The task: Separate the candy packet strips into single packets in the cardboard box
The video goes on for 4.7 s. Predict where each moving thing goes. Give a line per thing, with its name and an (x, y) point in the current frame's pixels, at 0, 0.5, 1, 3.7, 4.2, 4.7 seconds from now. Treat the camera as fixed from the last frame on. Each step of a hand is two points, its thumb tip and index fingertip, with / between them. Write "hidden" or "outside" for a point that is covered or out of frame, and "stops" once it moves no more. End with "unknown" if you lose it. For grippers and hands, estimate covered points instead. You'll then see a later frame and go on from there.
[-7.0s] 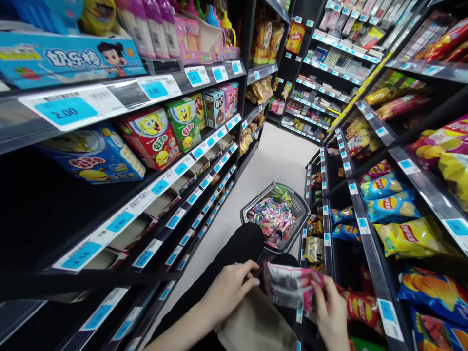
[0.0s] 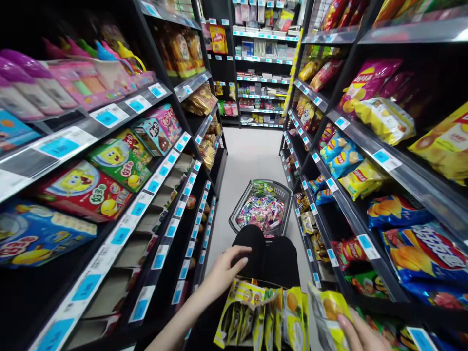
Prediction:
yellow pineapple candy packet: (331, 320) (296, 259) (265, 262) (285, 270) (283, 269) (278, 275)
left hand: (248, 264)/(254, 252) (277, 261)/(265, 255) (250, 270)/(254, 230) (271, 281)/(274, 239) (270, 267)/(269, 267) (262, 255)/(253, 248)
right hand: (333, 313)/(329, 308) (334, 240)/(318, 242) (283, 282)/(271, 269) (305, 271)/(306, 244) unknown

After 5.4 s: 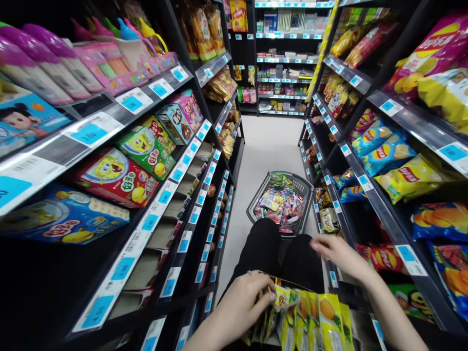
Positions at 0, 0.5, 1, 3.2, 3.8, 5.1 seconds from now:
yellow display box of candy packets: (298, 320) (296, 325) (285, 323) (285, 323) (292, 312) (302, 332)
yellow pineapple candy packet: hidden (330, 333) (317, 293) (325, 268) hidden hidden
left hand: (272, 294)/(277, 299) (311, 314)/(317, 303) (316, 294)/(312, 271) (289, 277)/(289, 274) (320, 340)/(326, 315) (340, 325)/(331, 276)
right hand: (311, 243)/(312, 250) (334, 321)/(332, 308) (386, 293)/(365, 267) unknown

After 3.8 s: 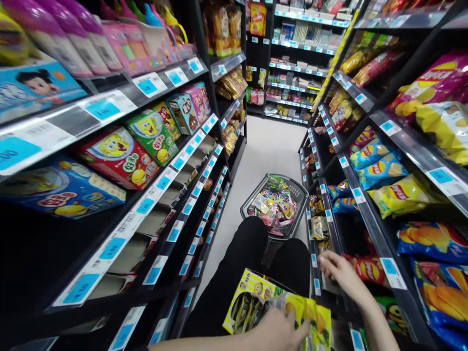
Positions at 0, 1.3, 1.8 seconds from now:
yellow display box of candy packets: (276, 312) (288, 325) (288, 325)
yellow pineapple candy packet: hidden (322, 323) (305, 260)
left hand: (300, 343)/(309, 318) (323, 323)/(319, 278) (307, 270)/(301, 246)
right hand: (318, 256)/(318, 265) (339, 313)/(326, 304) (322, 294)/(326, 272)

